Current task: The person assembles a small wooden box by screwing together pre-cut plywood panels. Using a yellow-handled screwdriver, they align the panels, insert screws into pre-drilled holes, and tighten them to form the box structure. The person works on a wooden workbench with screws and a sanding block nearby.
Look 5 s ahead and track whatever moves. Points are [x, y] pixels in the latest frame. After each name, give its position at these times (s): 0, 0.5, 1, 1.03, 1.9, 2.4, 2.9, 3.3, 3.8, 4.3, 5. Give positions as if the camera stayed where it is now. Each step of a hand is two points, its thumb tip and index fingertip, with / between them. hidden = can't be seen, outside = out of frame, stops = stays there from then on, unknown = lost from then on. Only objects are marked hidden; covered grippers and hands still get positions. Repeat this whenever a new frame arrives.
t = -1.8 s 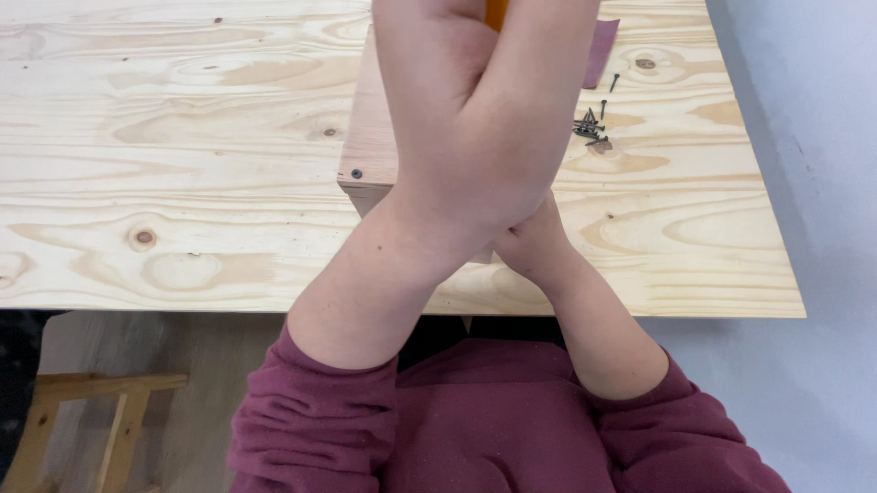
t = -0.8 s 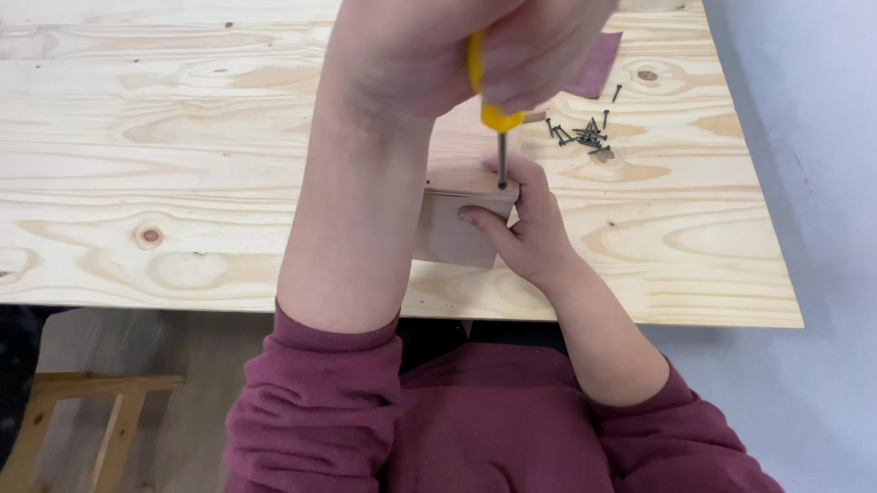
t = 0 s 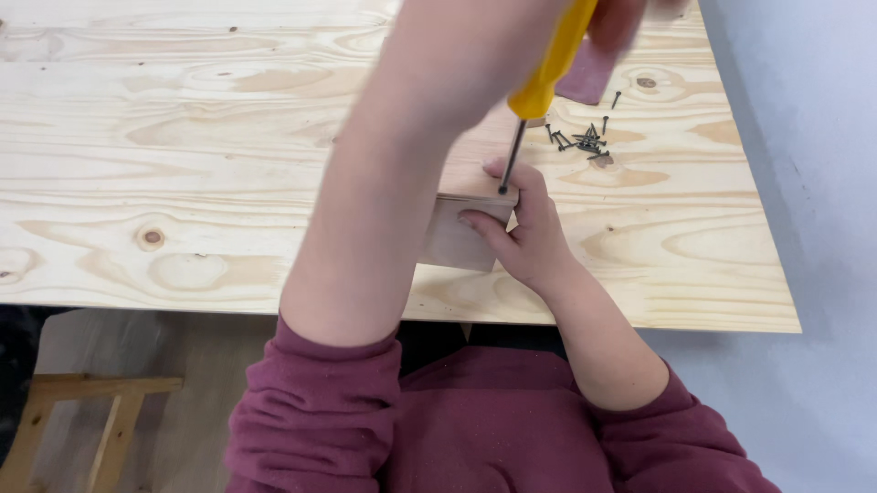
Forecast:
yellow-handled screwdriver: [540, 85] [548, 73] [569, 41] [572, 37] [530, 138] [515, 175] [514, 171] [513, 169] [321, 70] [334, 185] [354, 201]
left hand: [380, 193]/[363, 208] [604, 20]/[533, 78] unknown
right hand: [469, 215]/[493, 168] [475, 221]/[498, 181] [490, 217]/[505, 210] [488, 217]/[503, 205] [493, 219]/[499, 211] [476, 217]/[500, 175] [477, 219]/[504, 188] [479, 217]/[502, 172] [521, 220]/[561, 146] [584, 162]/[579, 158] [576, 151]/[580, 146]

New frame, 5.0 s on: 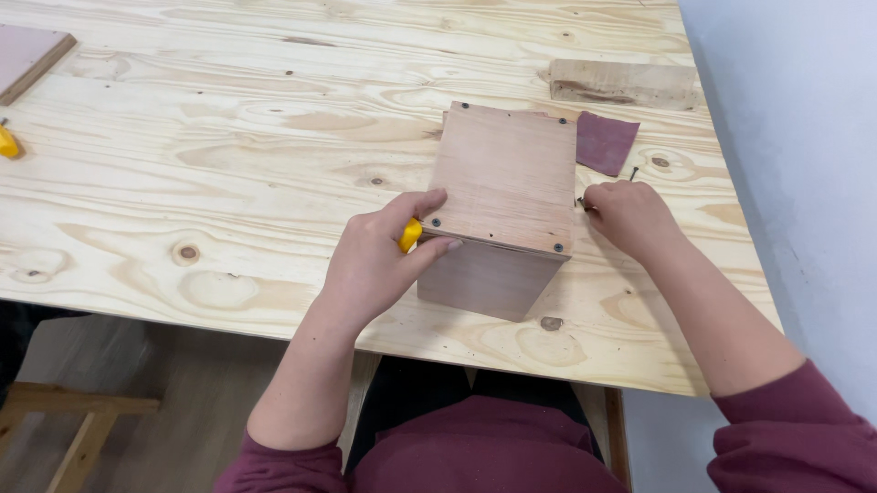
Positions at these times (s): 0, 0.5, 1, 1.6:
yellow-handled screwdriver: [410, 234] [412, 238] [333, 204] [476, 118]
black screw: [581, 203] [509, 218] stops
left hand: [445, 243]/[438, 191] [458, 248]/[445, 200] [418, 206]/[380, 143] [495, 33]/[485, 93]
right hand: [595, 214]/[599, 209] [530, 215]/[527, 200] [504, 232]/[495, 209] [498, 229]/[512, 185]

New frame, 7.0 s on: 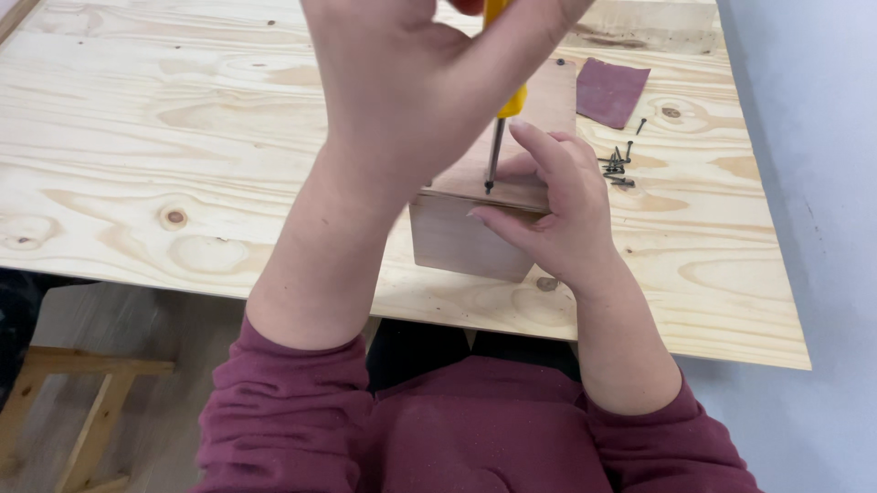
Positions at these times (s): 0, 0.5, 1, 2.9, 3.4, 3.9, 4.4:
yellow-handled screwdriver: hidden [541, 76] [506, 21] hidden [551, 85] [529, 76] outside
right hand: [472, 206]/[514, 133] [474, 208]/[507, 141] [473, 210]/[503, 143] [473, 209]/[507, 149] [473, 206]/[503, 151] stops

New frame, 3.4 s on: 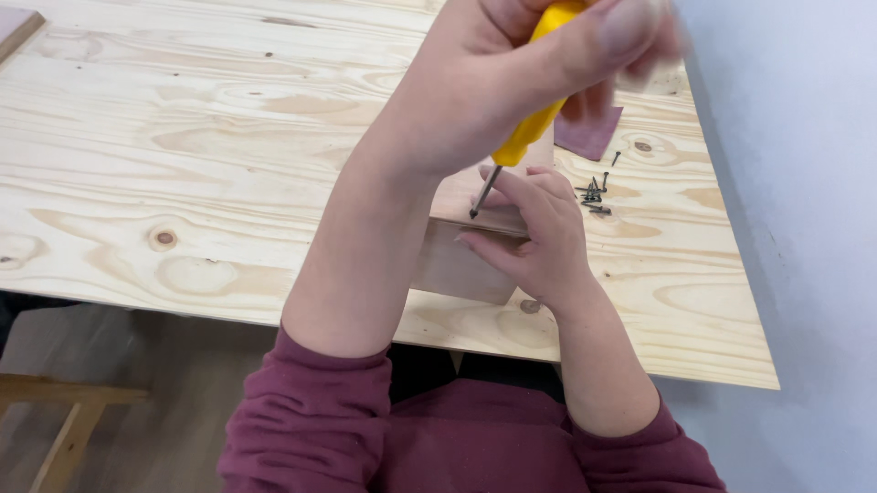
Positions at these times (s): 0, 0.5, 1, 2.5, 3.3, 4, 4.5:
yellow-handled screwdriver: [523, 131] [508, 119] [502, 22] [488, 32] [476, 162] [506, 151] [526, 48]
left hand: [626, 39]/[597, 87] [566, 29]/[565, 56] [599, 16]/[557, 94] [539, 2]/[542, 43] [524, 1]/[477, 89] outside/[518, 83] [600, 4]/[595, 2]
right hand: [460, 232]/[487, 182] [463, 234]/[489, 181] [463, 232]/[486, 183] [464, 234]/[493, 175] [462, 234]/[490, 177] [464, 233]/[493, 177] [470, 224]/[500, 217]

